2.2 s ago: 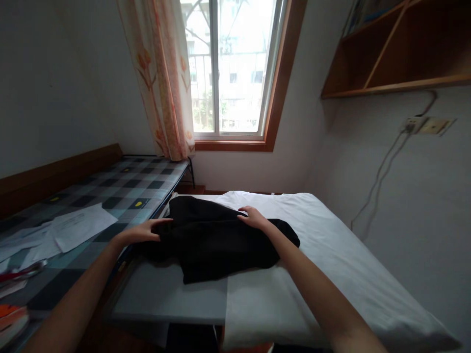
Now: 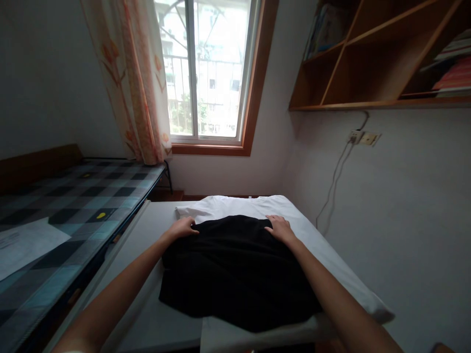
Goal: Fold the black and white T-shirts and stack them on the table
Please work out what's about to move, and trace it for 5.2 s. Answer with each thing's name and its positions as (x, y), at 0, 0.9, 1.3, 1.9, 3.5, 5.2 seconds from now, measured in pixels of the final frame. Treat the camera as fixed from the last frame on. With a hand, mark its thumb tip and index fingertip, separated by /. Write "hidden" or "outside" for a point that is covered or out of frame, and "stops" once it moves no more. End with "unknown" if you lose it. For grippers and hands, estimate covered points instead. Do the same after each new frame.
black T-shirt with pink lettering: (235, 270) (230, 274) (233, 271) (228, 269) (250, 252) (268, 192)
left hand: (198, 232)/(196, 227) (205, 223)/(212, 206) unknown
right hand: (262, 221)/(262, 216) (235, 224)/(232, 222) (239, 224)/(244, 221) (235, 234)/(234, 226) (314, 224)/(308, 224) (439, 106)/(450, 113)

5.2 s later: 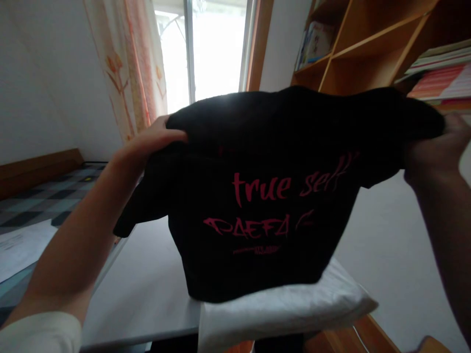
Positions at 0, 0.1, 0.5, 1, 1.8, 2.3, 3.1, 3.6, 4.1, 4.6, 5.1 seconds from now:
black T-shirt with pink lettering: (261, 191) (267, 228) (268, 267) (264, 261) (260, 248) (256, 239) (256, 244) (259, 244) (261, 244) (264, 246) (263, 253)
right hand: (396, 116)/(405, 121) (355, 147)/(368, 147) (289, 209)/(293, 209) (276, 210)/(277, 208) (265, 193)/(267, 190) (262, 193)/(271, 185) (258, 198)/(260, 195) (285, 205)/(289, 200) (278, 197)/(283, 195) (267, 212)/(269, 208) (275, 231)/(274, 224)

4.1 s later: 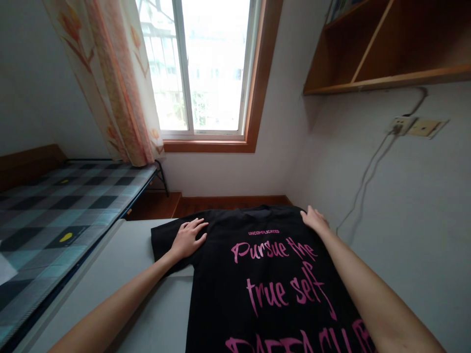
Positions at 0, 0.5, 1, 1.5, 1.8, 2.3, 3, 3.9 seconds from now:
black T-shirt with pink lettering: (276, 289) (282, 295) (282, 315) (293, 348) outside outside outside outside
left hand: (207, 234)/(209, 224) (206, 234)/(208, 224) (197, 255)/(201, 247) (195, 318)/(188, 316) (200, 350)/(190, 344) outside outside outside
right hand: (300, 210)/(305, 205) (284, 235)/(286, 226) (299, 272)/(296, 256) outside/(394, 334) outside outside outside outside

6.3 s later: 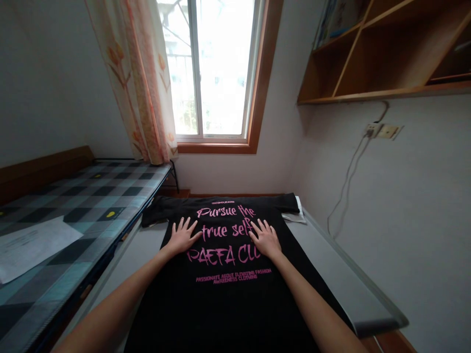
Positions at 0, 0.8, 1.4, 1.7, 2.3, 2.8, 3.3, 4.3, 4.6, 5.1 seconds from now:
black T-shirt with pink lettering: (227, 260) (227, 241) (225, 237) (226, 239) (225, 254) (227, 268) (228, 279) (223, 256) (215, 263) (210, 274)
white T-shirt: (296, 215) (285, 202) (224, 310) (225, 316) (288, 206) (299, 224) (308, 234) (309, 246) (311, 260) (337, 288)
left hand: (200, 232)/(196, 221) (207, 212)/(202, 203) (204, 207)/(201, 200) (203, 211)/(200, 203) unknown
right hand: (249, 232)/(251, 222) (246, 212)/(248, 206) (245, 208)/(247, 202) (245, 211)/(248, 204) (248, 224)/(251, 215) (251, 243)/(255, 231) (253, 246)/(254, 236) (252, 243)/(253, 228) (248, 251)/(251, 235) (243, 251)/(243, 240)

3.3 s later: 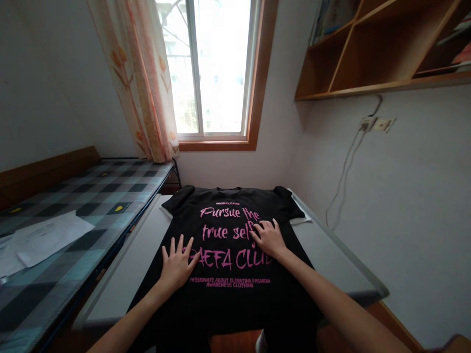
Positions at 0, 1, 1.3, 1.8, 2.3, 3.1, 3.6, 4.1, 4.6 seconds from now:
black T-shirt with pink lettering: (228, 259) (223, 242) (216, 247) (212, 256) (215, 244) (228, 253) (225, 245) (219, 232) (222, 230)
white T-shirt: (300, 219) (302, 230) (303, 242) (325, 263) (326, 251) (153, 237) (155, 228) (260, 289) (260, 289)
left hand: (199, 254)/(193, 238) (201, 218)/(203, 208) (190, 229)/(192, 216) (182, 242)/(177, 229) (193, 231)/(187, 218) (200, 235)/(196, 222) unknown
right hand: (251, 232)/(252, 224) (250, 230)/(251, 217) (247, 236)/(250, 223) (241, 235)/(242, 227) (246, 217)/(246, 206) (276, 251)/(280, 236) (259, 236)/(259, 223) (241, 212)/(244, 204) (243, 209)/(246, 201)

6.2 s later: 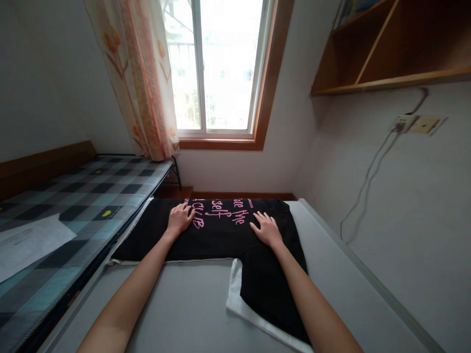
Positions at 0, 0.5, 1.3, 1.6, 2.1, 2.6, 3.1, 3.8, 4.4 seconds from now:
white T-shirt: (235, 294) (234, 297) (235, 284) (233, 297) (233, 294) (232, 287) (230, 287) (227, 301) (229, 321)
left hand: (195, 211)/(192, 208) (193, 222)/(189, 215) (184, 233)/(185, 224) (184, 233)/(185, 224) (184, 233)/(185, 224) (185, 231)/(180, 219) (186, 231)/(180, 220) (183, 241)/(178, 228) (179, 249)/(174, 234)
right hand: (251, 223)/(254, 214) (253, 231)/(251, 223) (253, 242)/(250, 231) (254, 243)/(250, 232) (254, 243)/(250, 233) (270, 231)/(271, 222) (271, 233)/(272, 223) unknown

